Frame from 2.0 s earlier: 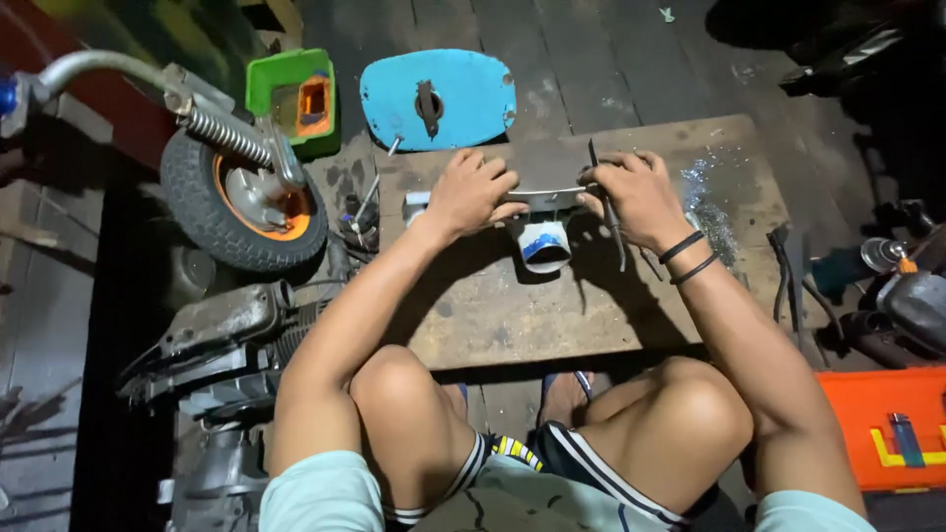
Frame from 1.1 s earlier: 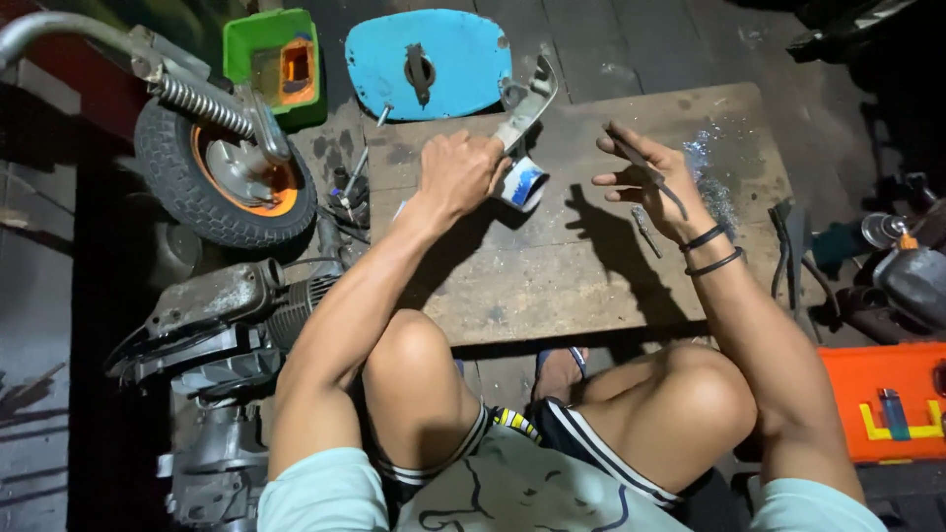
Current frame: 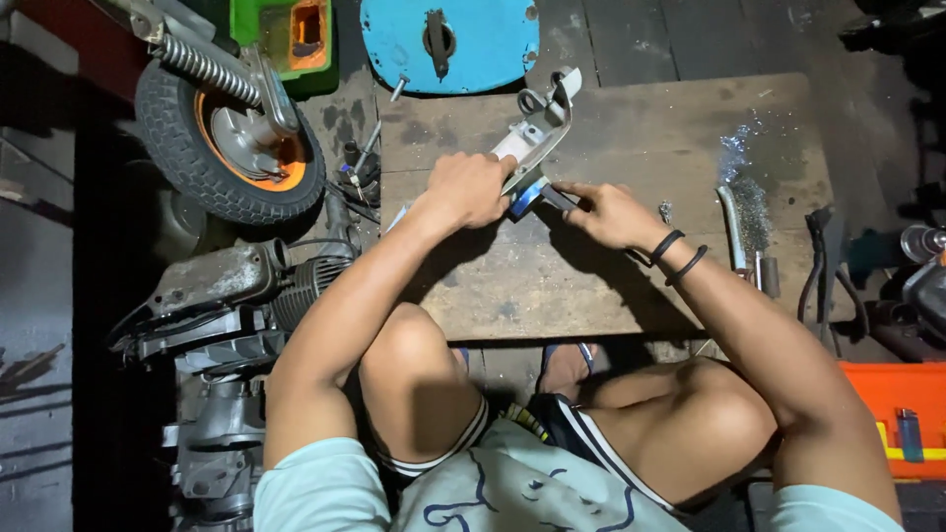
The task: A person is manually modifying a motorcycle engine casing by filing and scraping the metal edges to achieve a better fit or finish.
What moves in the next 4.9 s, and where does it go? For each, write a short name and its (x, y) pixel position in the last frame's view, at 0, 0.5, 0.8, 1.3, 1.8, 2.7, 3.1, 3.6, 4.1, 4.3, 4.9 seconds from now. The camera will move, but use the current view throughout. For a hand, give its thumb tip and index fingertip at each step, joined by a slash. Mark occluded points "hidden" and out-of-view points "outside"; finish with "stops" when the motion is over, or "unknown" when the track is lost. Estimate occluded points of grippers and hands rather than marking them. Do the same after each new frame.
dark metal hand file: (582, 216) (574, 222) (568, 218) (562, 221) (565, 219) (562, 214) (574, 211) stops
left hand: (501, 199)/(503, 172) (541, 181)/(512, 129) (540, 181)/(513, 129) (540, 183)/(517, 131) (541, 178)/(514, 133) (546, 176)/(509, 133) (550, 172)/(499, 141) stops
right hand: (567, 219)/(557, 189) (562, 221)/(556, 199) (563, 216)/(555, 204) (561, 229)/(565, 222) (566, 218)/(557, 201) (555, 214)/(570, 214) (573, 211)/(582, 212) (572, 207)/(566, 207) (572, 206)/(569, 209) (563, 204)/(557, 198) (562, 207)/(555, 196)

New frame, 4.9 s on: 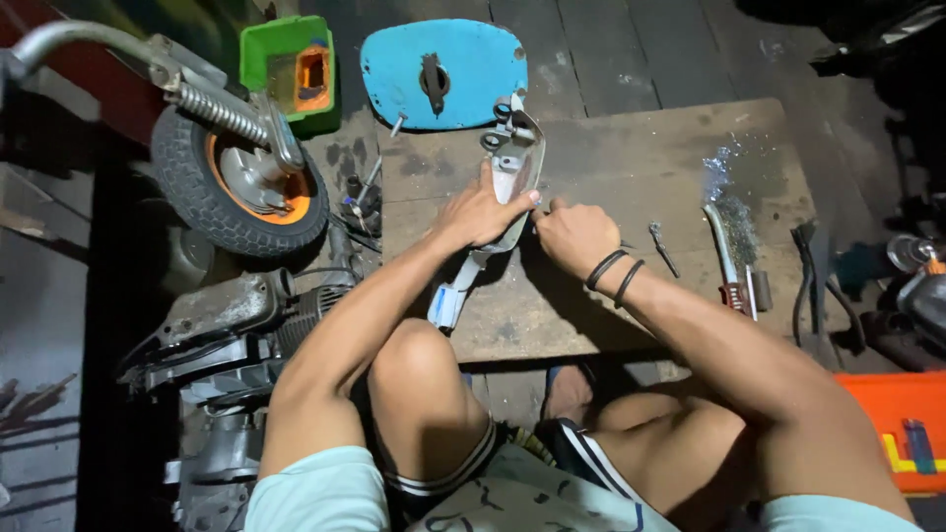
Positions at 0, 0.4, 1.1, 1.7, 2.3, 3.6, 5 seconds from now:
left hand: (535, 193)/(483, 166) (510, 185)/(484, 163) (502, 192)/(484, 160) (502, 192)/(484, 160) (504, 190)/(485, 157) (524, 171)/(502, 161) (516, 170)/(498, 159)
right hand: (552, 226)/(545, 216) (556, 224)/(545, 215) (554, 217)/(543, 212) (555, 216)/(554, 219) (557, 223)/(544, 212) (566, 208)/(572, 214) (556, 207)/(554, 207)

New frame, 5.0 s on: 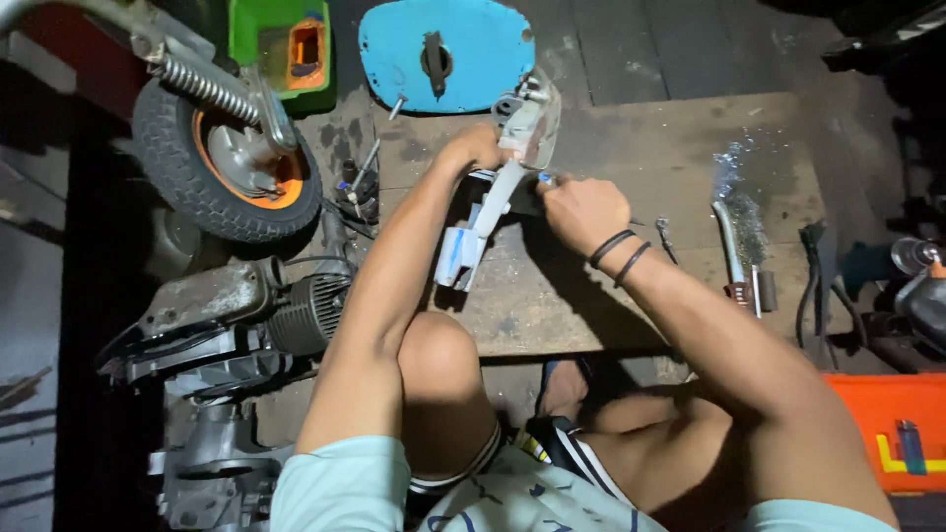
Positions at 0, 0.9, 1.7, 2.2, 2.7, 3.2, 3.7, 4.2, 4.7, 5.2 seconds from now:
white and blue metal casing: (511, 174) (511, 174) (521, 184) (518, 174) (508, 172) (490, 198) (495, 200) stops
dark metal hand file: (569, 201) (570, 207) (571, 199) (571, 194) (570, 196) (567, 238) (577, 251) (578, 248) (577, 238) (578, 233)
left hand: (519, 158)/(500, 145) (516, 154)/(502, 146) (530, 247)/(503, 146) (495, 254)/(499, 165) (477, 205)/(505, 152) (494, 259)/(482, 178) (486, 224)/(487, 180) (489, 224)/(492, 179) (481, 215)/(494, 177) (485, 217)/(498, 179)
right hand: (559, 200)/(557, 199) (561, 202)/(550, 194) (570, 199)/(571, 205) (563, 195)/(567, 200) (555, 203)/(564, 188) (553, 230)/(553, 218) (540, 229)/(535, 222) (528, 224)/(537, 231) (533, 216)/(541, 208) (537, 211)/(541, 214)

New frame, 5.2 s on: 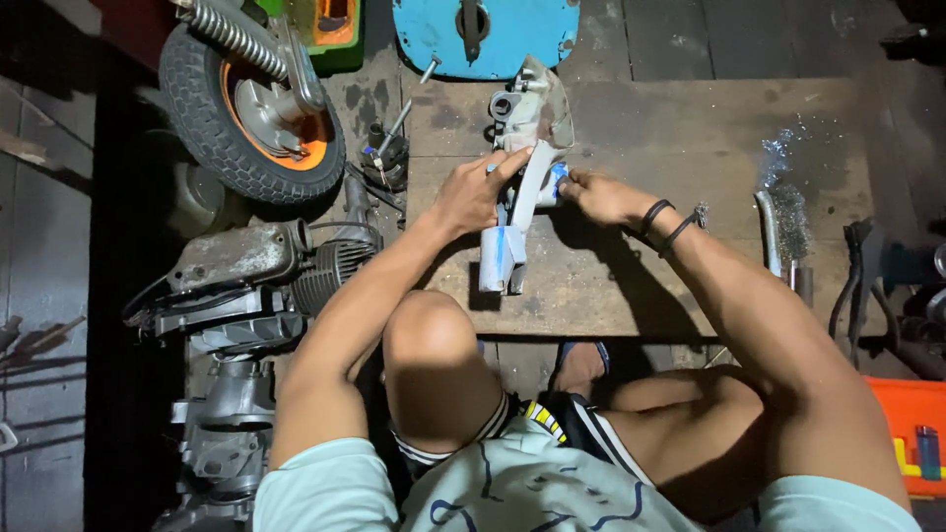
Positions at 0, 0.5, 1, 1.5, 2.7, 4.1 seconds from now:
white and blue metal casing: (528, 171) (529, 169) (529, 170) (528, 172) (521, 168) (498, 83)
dark metal hand file: (603, 211) (604, 211) (602, 207) (601, 205) (671, 174) (690, 189)
left hand: (510, 189)/(528, 148) (505, 183)/(528, 144) (518, 192)/(530, 147) (518, 199)/(528, 150) (505, 196)/(502, 143) (516, 137)/(524, 94)
right hand: (563, 186)/(566, 190) (559, 183)/(567, 186) (564, 180)/(572, 189) (559, 182)/(569, 193) (650, 158)/(651, 120) (643, 116)/(636, 98)

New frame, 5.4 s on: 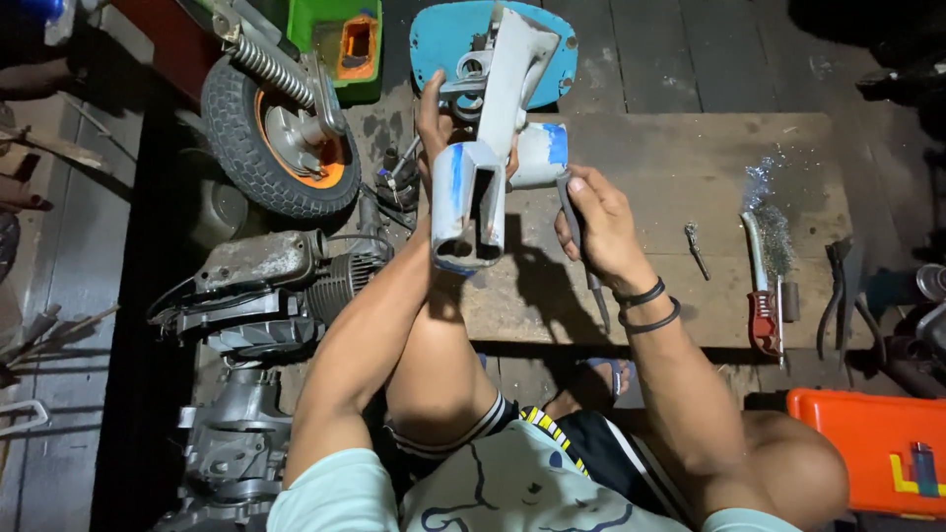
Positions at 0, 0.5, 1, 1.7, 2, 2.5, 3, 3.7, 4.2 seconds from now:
white and blue metal casing: (495, 133) (499, 137) (509, 148) (513, 149) (512, 147) (512, 143) (506, 135) (518, 154) (530, 157)
dark metal hand file: (582, 248) (587, 251) (591, 257) (585, 247) (594, 260) stops
left hand: (513, 149)/(438, 83) (512, 153)/(442, 85) (495, 146)/(452, 98) (518, 156)/(457, 97) (497, 149)/(456, 100) (508, 149)/(456, 91) (530, 151)/(451, 85) (515, 144)/(461, 107) (521, 158)/(472, 120)

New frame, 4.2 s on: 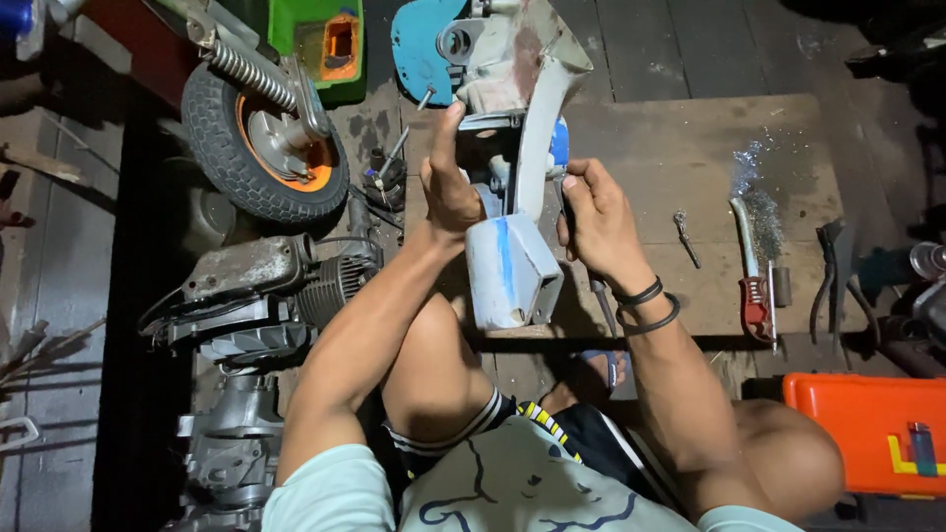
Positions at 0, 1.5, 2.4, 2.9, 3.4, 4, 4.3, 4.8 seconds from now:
white and blue metal casing: (514, 151) (515, 159) (526, 168) (544, 175) (531, 169) (538, 174) (541, 175) (537, 163)
dark metal hand file: (584, 257) (582, 251) (579, 253) hidden hidden hidden hidden (596, 236)
left hand: (506, 152)/(452, 115) (506, 167)/(456, 117) (525, 199)/(470, 141) (533, 201)/(500, 171) (531, 190)/(478, 149) (529, 196)/(484, 163) (533, 198)/(491, 162) (524, 172)/(477, 138)
right hand: (570, 182)/(559, 177) (579, 173)/(561, 169) (582, 166)/(566, 161) (591, 163)/(567, 160) (574, 165)/(563, 161) (581, 163)/(561, 160) (579, 158)/(562, 163) (606, 151)/(591, 141)

